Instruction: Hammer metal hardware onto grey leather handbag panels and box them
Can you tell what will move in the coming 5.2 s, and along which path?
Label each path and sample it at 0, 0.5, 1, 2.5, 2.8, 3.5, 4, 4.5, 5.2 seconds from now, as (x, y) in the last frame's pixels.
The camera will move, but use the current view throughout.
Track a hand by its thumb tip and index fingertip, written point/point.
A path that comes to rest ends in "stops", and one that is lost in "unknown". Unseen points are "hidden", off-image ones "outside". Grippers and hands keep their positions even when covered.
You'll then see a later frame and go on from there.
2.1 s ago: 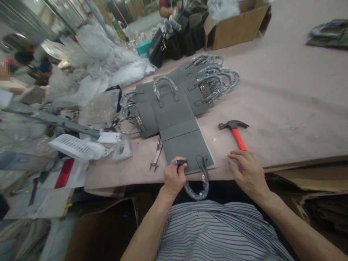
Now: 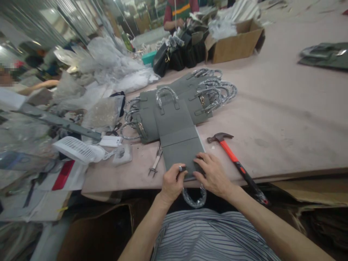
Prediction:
red and black claw hammer: (235, 162) (235, 162) (235, 162) (235, 162) (235, 162) (234, 160) (246, 148) (240, 153) (234, 158)
flat dark metal punch: (182, 169) (180, 169) (184, 178) (181, 167) (183, 166) (187, 166) stops
right hand: (197, 170)/(195, 160) (196, 171)/(193, 161) (195, 171)/(193, 161) (196, 171)/(194, 161) (196, 171)/(194, 161) (236, 165)/(237, 162) (232, 164)/(236, 173) unknown

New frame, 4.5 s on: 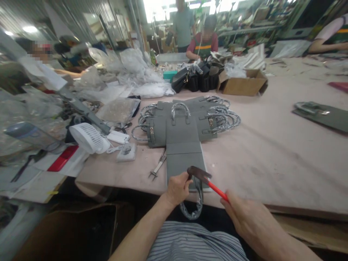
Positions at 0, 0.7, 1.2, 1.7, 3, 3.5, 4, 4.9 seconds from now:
red and black claw hammer: (240, 173) (233, 177) stops
flat dark metal punch: (190, 176) (190, 176) (156, 154) (149, 157) stops
thin round metal punch: (162, 154) (162, 154) (162, 154) (162, 154) hidden hidden hidden (181, 173)
left hand: (189, 179)/(192, 177) (192, 179)/(193, 177) (158, 158)/(158, 159) (153, 169)/(154, 167) unknown

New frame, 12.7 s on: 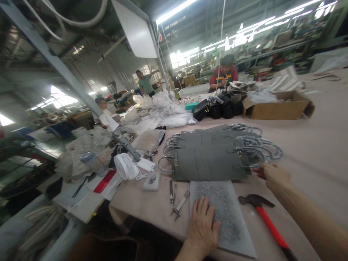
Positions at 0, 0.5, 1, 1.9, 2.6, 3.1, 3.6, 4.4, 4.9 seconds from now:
two-pronged metal tool: (181, 204) (181, 204) (181, 204) (181, 204) (181, 204) (181, 204) (181, 204) (173, 201) (157, 215)
grey leather handbag panel: hidden (214, 165) (267, 224) (202, 172) (211, 179) (212, 181) (209, 179) stops
left hand: (218, 225)/(216, 206) (210, 220)/(210, 207) (185, 202)/(185, 193) (208, 237)/(205, 242) (218, 258)/outside (223, 257)/outside (176, 207)/(176, 206) (177, 209)/(175, 204) (168, 217)/(168, 212)

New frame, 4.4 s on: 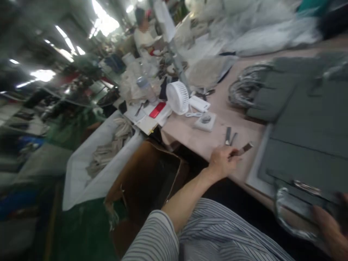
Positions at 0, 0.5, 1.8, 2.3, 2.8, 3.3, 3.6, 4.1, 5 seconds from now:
two-pronged metal tool: (243, 150) (219, 156) (276, 155) (278, 157) (281, 159) (282, 158) (286, 161) (285, 162) (287, 164)
left hand: (238, 158)/(237, 153) (225, 161)/(227, 157) (267, 167)/(270, 164) (269, 168)/(273, 167) (270, 170)/(273, 170) (271, 168)/(273, 168) (272, 171)/(276, 170) stops

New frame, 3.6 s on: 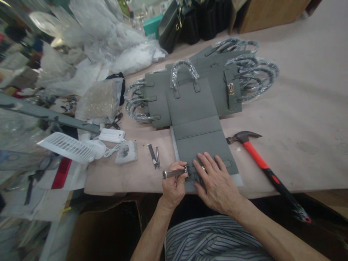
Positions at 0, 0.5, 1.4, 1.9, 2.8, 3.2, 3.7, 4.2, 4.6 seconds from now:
two-pronged metal tool: (175, 173) (174, 174) (175, 177) (173, 172) (161, 165) (160, 170) (161, 179) (169, 177) (168, 179)
grey leather handbag panel: (198, 130) (198, 130) (198, 130) (198, 130) (198, 130) (200, 147) (201, 147) (200, 149) (201, 152)
left hand: (184, 172)/(185, 171) (184, 172)/(185, 170) (184, 174)/(184, 172) (182, 172)/(183, 170) (169, 165)/(170, 164) (165, 168)/(168, 170) (170, 180)/(167, 174) (178, 181)/(175, 173) (180, 183)/(179, 177)

